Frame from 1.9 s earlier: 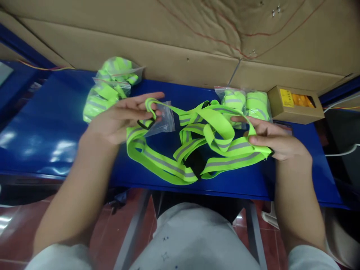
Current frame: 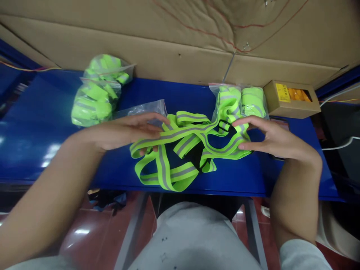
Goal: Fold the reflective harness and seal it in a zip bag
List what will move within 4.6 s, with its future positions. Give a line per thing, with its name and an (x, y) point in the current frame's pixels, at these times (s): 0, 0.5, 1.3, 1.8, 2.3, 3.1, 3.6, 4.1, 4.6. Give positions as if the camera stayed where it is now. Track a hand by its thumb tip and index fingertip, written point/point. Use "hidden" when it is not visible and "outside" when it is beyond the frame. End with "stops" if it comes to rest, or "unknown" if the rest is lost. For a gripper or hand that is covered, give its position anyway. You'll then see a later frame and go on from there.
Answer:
neon green reflective harness: (188, 143) (196, 144) (199, 126) (184, 117) (208, 105) (190, 73) (170, 93) (171, 70) (177, 84)
left hand: (164, 137)/(170, 125) (189, 115)/(187, 100) (179, 41)/(176, 3) (203, 23)/outside (220, 91)/(219, 60) unknown
right hand: (237, 147)/(232, 127) (235, 125)/(241, 122) (233, 143)/(230, 132) (192, 82)/(197, 52) outside outside (283, 1)/outside (243, 103)/(214, 81) outside/(203, 8)

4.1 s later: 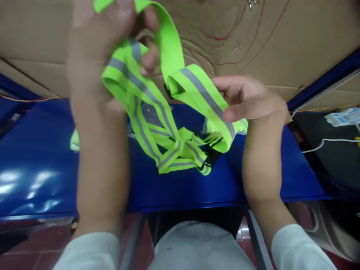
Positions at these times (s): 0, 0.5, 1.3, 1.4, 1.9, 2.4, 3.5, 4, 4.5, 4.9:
neon green reflective harness: (169, 105) (173, 112) (181, 123) (184, 123) (183, 122) (181, 119) (206, 144) (171, 128) (189, 123) (188, 139)
left hand: outside (171, 53)/outside (124, 83)/(142, 61) (123, 77)/(135, 44) (137, 10)/(143, 27) unknown
right hand: (221, 128)/(200, 112) (198, 51)/(189, 63) (312, 30)/(293, 31) (291, 31)/(287, 30) (263, 17)/(248, 32) (280, 16)/(278, 35) unknown

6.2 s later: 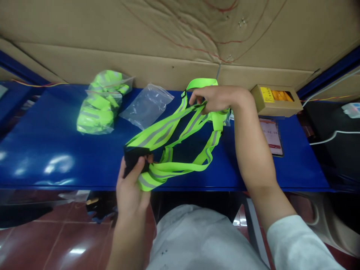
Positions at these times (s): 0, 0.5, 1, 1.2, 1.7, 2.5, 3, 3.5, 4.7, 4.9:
neon green reflective harness: (177, 135) (168, 139) (169, 139) (167, 141) (163, 141) (168, 145) (175, 142) (179, 142) (175, 153) (174, 153)
left hand: (147, 157)/(139, 152) (129, 164)/(130, 160) unknown
right hand: (202, 116)/(191, 107) (184, 115)/(173, 105) (192, 90)/(200, 90) (183, 104)/(190, 93) (191, 93)/(196, 81) (175, 105)/(183, 97) (173, 98)/(177, 92) (162, 112)/(176, 105) (196, 126)/(196, 134) (190, 128)/(191, 130)

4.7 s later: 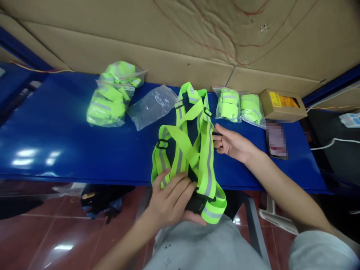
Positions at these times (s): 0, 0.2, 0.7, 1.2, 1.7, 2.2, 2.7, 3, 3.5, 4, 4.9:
neon green reflective harness: (190, 150) (189, 150) (188, 148) (187, 152) (186, 147) (187, 140) (185, 138) (185, 139) (185, 141) stops
left hand: (208, 213)/(194, 187) (210, 218)/(193, 186) (213, 208)/(195, 181) (215, 208)/(197, 180) (216, 208)/(198, 181) (216, 201)/(199, 177) (216, 200)/(198, 177) (218, 202)/(199, 178) (220, 205)/(200, 181) (217, 198)/(196, 176) (211, 194)/(192, 173)
right hand: (211, 125)/(209, 132) (204, 126)/(204, 128) (202, 116)/(205, 104) (176, 140)/(180, 140) (173, 130)/(185, 130) (171, 104)/(176, 106) (187, 160)/(195, 155) (183, 159)/(189, 155) (185, 146)/(186, 148) (219, 137)/(222, 145) (213, 170)/(202, 169)

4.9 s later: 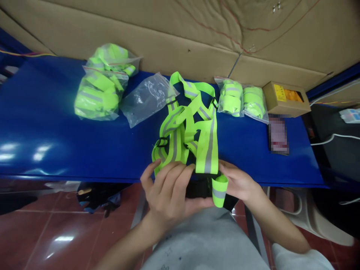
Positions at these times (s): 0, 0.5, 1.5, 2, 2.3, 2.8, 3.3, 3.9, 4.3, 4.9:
neon green reflective harness: (190, 135) (191, 136) (197, 130) (200, 129) (206, 132) (196, 126) (197, 122) (196, 122) (198, 125) (199, 120)
empty clear zip bag: (146, 99) (146, 99) (146, 99) (146, 99) (146, 99) (141, 70) (144, 81) stops
left hand: (217, 194)/(195, 170) (216, 192)/(199, 174) (216, 179)/(209, 179) (219, 165)/(211, 164) (197, 114)/(196, 117) (175, 80)/(177, 77) (169, 146)/(168, 127) (193, 149)/(190, 130) (163, 163)/(157, 142) (191, 164)/(176, 143)
right hand: (217, 167)/(205, 166) (218, 180)/(212, 170) (227, 139)/(228, 125) (234, 144)/(234, 129) (227, 97)/(214, 94) (198, 87)/(191, 77) (227, 138)/(227, 121) (213, 143)/(210, 128) (246, 154)/(247, 134) (220, 161)/(230, 138)

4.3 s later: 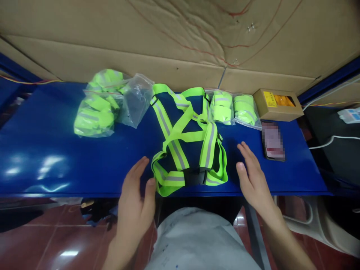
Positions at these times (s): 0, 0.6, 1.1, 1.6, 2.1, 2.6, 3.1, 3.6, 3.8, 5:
neon green reflective harness: (187, 137) (186, 133) (192, 130) (192, 128) (190, 130) (190, 133) (190, 133) (188, 135) (187, 134) (184, 136)
left hand: (153, 177)/(147, 157) (178, 178)/(161, 159) (208, 169)/(198, 147) (207, 171)/(211, 155) (200, 175)/(202, 161) (202, 177)/(203, 164) (190, 178)/(201, 173) (193, 167)/(201, 160) (190, 175)/(196, 169) (194, 186)/(196, 172)
right hand: (237, 163)/(237, 143) (210, 172)/(220, 147) (224, 161)/(220, 152) (214, 165)/(206, 150) (212, 166)/(203, 153) (213, 166)/(209, 165) (208, 164)/(198, 159) (204, 170)/(200, 158) (205, 170)/(200, 155) (205, 173)/(197, 157)

